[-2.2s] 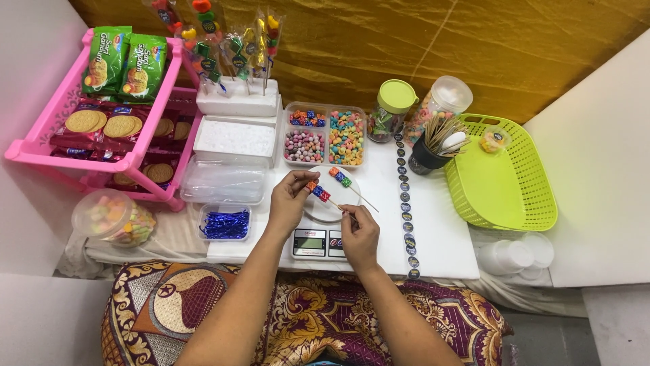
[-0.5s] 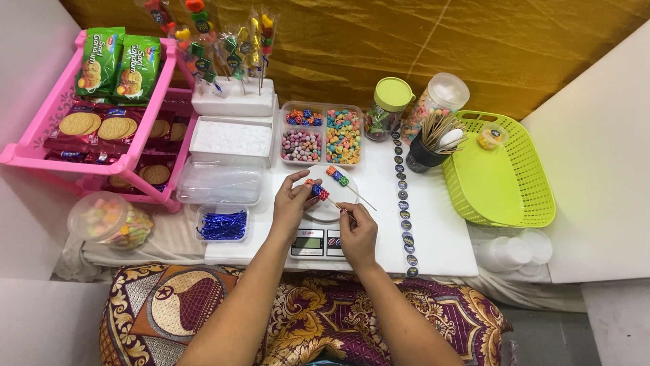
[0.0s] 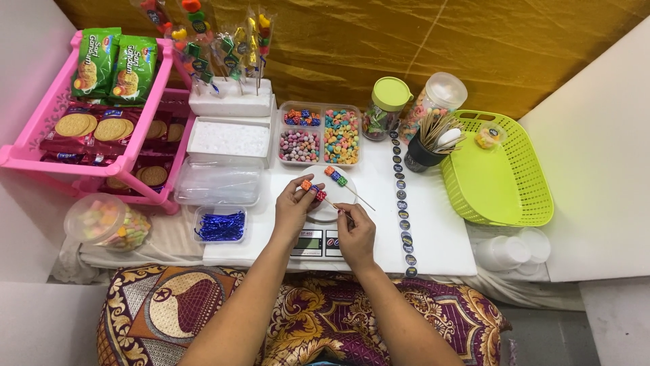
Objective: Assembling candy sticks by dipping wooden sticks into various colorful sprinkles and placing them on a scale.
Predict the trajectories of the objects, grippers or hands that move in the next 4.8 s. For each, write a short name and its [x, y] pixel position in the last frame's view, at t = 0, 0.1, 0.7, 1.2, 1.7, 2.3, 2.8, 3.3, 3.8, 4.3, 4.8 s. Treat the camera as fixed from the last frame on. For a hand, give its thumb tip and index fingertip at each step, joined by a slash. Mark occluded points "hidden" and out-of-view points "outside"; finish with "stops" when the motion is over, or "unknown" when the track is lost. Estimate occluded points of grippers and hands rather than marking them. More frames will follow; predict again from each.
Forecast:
skewer with orange, blue and red dice candies: [320, 195] [320, 195] [336, 190] stops
wooden skewer: hidden hidden hidden hidden hidden hidden [444, 122] [347, 196] [319, 198] [310, 198] [309, 199]
left hand: [314, 193]/[312, 176] [315, 192]/[312, 175] [303, 196]/[297, 177] [303, 201]/[300, 183] [289, 195]/[289, 207] [289, 200]/[293, 193] [293, 198]/[292, 209] [291, 195]/[285, 174] [294, 157]/[301, 137] [292, 121]/[298, 118] [294, 116]/[295, 117]
right hand: [343, 213]/[334, 207] [343, 212]/[334, 207] [355, 207]/[349, 200] [357, 208]/[351, 201] [360, 202]/[355, 198] [436, 125]/[437, 120] [462, 103]/[465, 100] [366, 208]/[364, 196] [332, 220]/[327, 205] [329, 221]/[320, 205] [328, 222]/[321, 206]

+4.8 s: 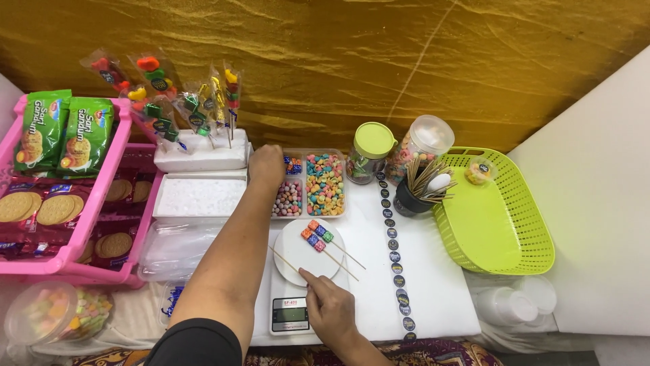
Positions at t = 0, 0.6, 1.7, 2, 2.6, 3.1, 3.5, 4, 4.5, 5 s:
wooden skewer: [289, 264] [290, 265] [303, 261] stops
green dice candy: hidden hidden [274, 223] [277, 229] [281, 235] [282, 240] stops
left hand: [273, 160]/[273, 161] [278, 160]/[281, 157] [267, 226]/[271, 213] [274, 233]/[271, 223] [280, 239]/[278, 230] [289, 247]/[281, 234] [278, 244]/[281, 236] [272, 243]/[281, 233] [274, 246]/[279, 232] [273, 251]/[275, 242]
right hand: [312, 290]/[303, 271] [313, 288]/[303, 272] [328, 284]/[313, 271] [323, 284]/[311, 272] stops

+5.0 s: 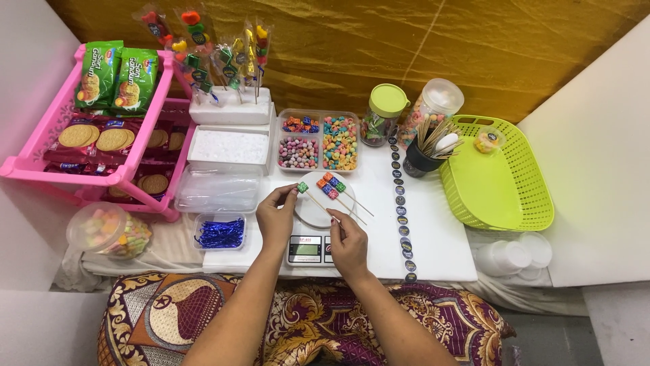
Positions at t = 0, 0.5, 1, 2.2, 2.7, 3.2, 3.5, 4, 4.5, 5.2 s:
left hand: [294, 194]/[295, 187] [288, 198]/[292, 188] [283, 209]/[287, 189] [280, 212]/[285, 190] [289, 200]/[295, 192] [287, 195]/[296, 193] [293, 192]/[304, 192] [300, 193]/[308, 192] [304, 196]/[313, 195] [300, 193]/[305, 193]

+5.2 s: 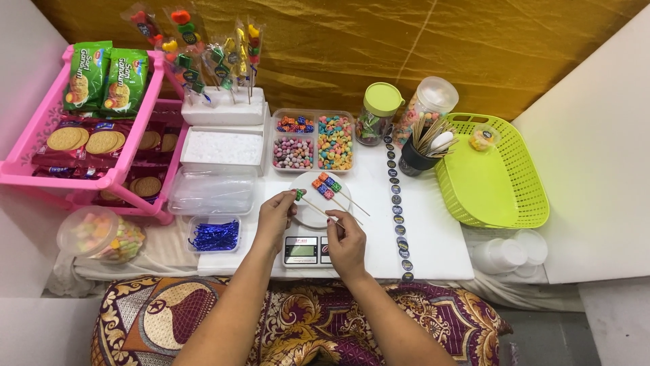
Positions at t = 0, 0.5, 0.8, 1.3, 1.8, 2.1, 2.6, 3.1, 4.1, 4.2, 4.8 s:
left hand: [294, 194]/[300, 194] [300, 197]/[306, 198] [304, 199]/[309, 200] [307, 200]/[311, 202] [305, 198]/[309, 201] [307, 200]/[311, 204] [308, 201]/[313, 205] [304, 198]/[311, 203] [286, 161]/[288, 154] [289, 153]/[290, 141] [295, 135]/[294, 127]

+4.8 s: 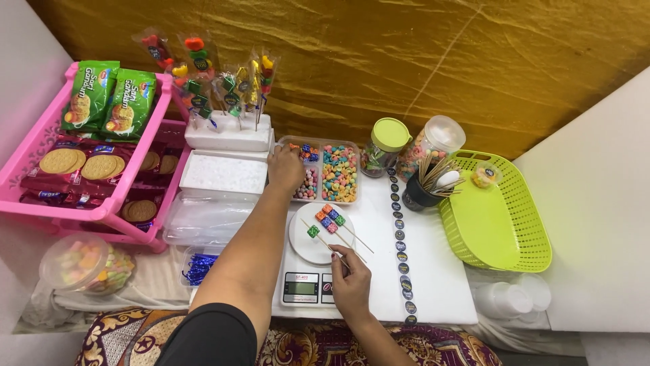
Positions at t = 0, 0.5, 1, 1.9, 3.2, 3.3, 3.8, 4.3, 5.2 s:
red dice candy: hidden hidden [297, 185] [292, 212] [303, 216] stops
left hand: [296, 161]/[296, 152] [299, 165]/[302, 160] [300, 191]/[303, 173] [290, 208]/[284, 205] [301, 216]/[296, 213] [302, 216]/[296, 214] [305, 218]/[299, 215] [307, 217]/[294, 215] [286, 185]/[285, 177]

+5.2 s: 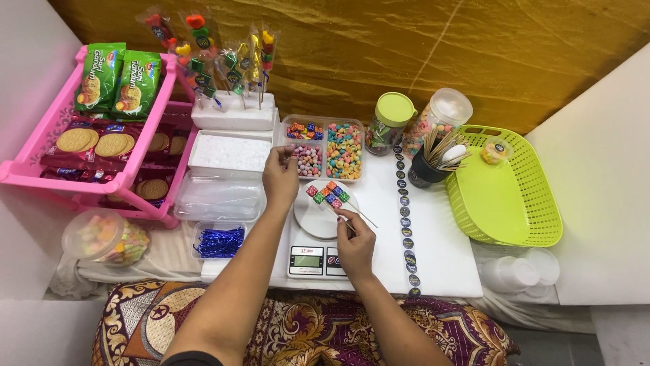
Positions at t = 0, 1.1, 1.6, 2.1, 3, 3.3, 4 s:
red dice candy: hidden hidden [302, 158] [301, 183] [306, 188] stops
left hand: [295, 159]/[294, 152] [301, 134]/[308, 133] [299, 165]/[303, 154] [299, 188]/[296, 173] [303, 193]/[306, 181] [308, 193]/[307, 180] [312, 195]/[311, 184]

